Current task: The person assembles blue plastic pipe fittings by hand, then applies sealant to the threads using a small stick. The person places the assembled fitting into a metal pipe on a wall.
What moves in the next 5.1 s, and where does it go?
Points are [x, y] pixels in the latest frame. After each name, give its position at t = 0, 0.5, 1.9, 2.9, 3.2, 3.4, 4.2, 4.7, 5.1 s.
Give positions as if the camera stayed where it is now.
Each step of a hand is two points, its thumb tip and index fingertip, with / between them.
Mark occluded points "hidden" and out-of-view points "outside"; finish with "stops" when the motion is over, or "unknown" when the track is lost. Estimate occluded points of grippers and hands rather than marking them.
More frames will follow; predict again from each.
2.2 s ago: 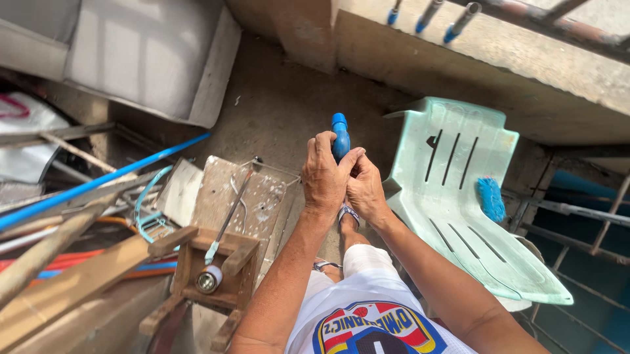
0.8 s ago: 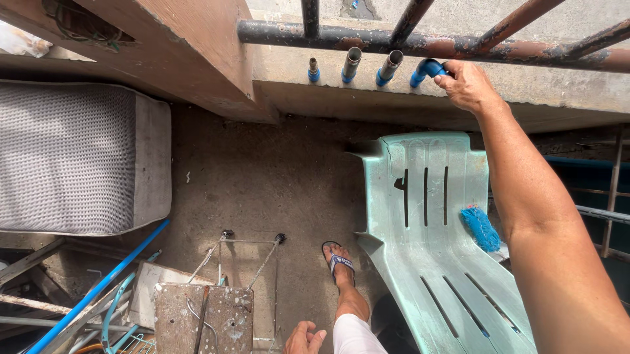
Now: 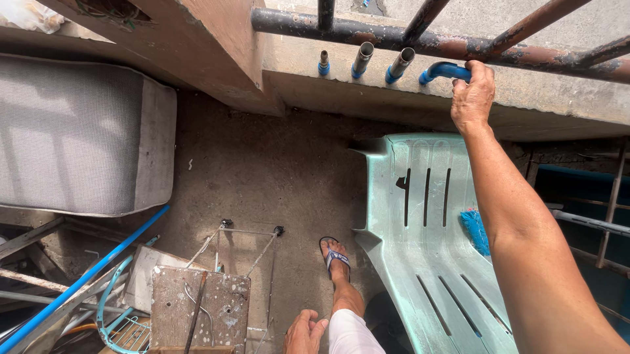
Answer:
blue plastic elbow pipe fitting assembly: [446, 70] [445, 70] [444, 75] [450, 70] [450, 70] [452, 76] [453, 82] [441, 89] [436, 95]
right hand: [457, 81]/[467, 64] [458, 77]/[476, 67] [465, 73]/[467, 69] [472, 63]/[473, 61] [472, 61]/[471, 58] [474, 65]/[473, 63] [473, 68]/[467, 75] [449, 78]/[450, 81] [439, 85]/[454, 84]

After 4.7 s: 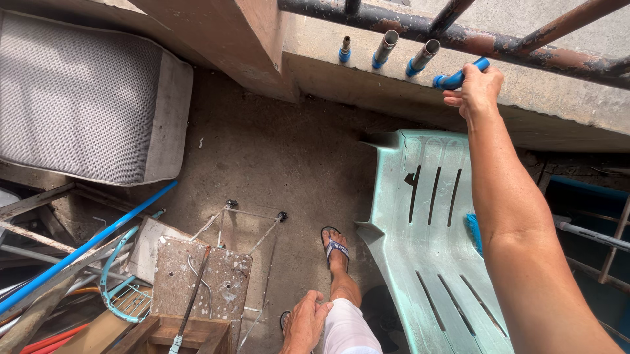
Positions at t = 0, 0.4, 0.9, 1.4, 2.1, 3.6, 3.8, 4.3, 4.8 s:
blue plastic elbow pipe fitting assembly: [460, 78] [454, 84] [449, 77] [450, 72] [448, 70] [441, 55] stops
left hand: [330, 304]/[320, 299] [328, 308]/[319, 304] [332, 309]/[322, 304] [331, 312]/[321, 308] [335, 313]/[327, 310] [329, 293]/[320, 283] [309, 316]/[300, 305] outside outside
right hand: [470, 66]/[470, 69] [458, 73]/[474, 73] [449, 79]/[459, 68] [463, 74]/[463, 64] [457, 76]/[463, 65] [382, 196]/[386, 182] [338, 269]/[339, 256] outside outside

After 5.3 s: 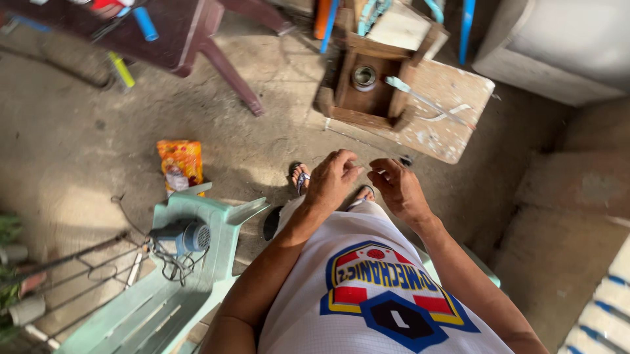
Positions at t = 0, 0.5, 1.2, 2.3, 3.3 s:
short straight blue plastic pipe: [146, 24] [146, 24] [146, 24] [346, 146] [476, 324]
left hand: [361, 170]/[354, 157] [289, 139]/[282, 129] [155, 27]/[164, 30] [326, 106]/[330, 127] outside
right hand: [372, 176]/[374, 166] [289, 147]/[289, 138] [288, 140]/[295, 136] [332, 122]/[336, 117] outside

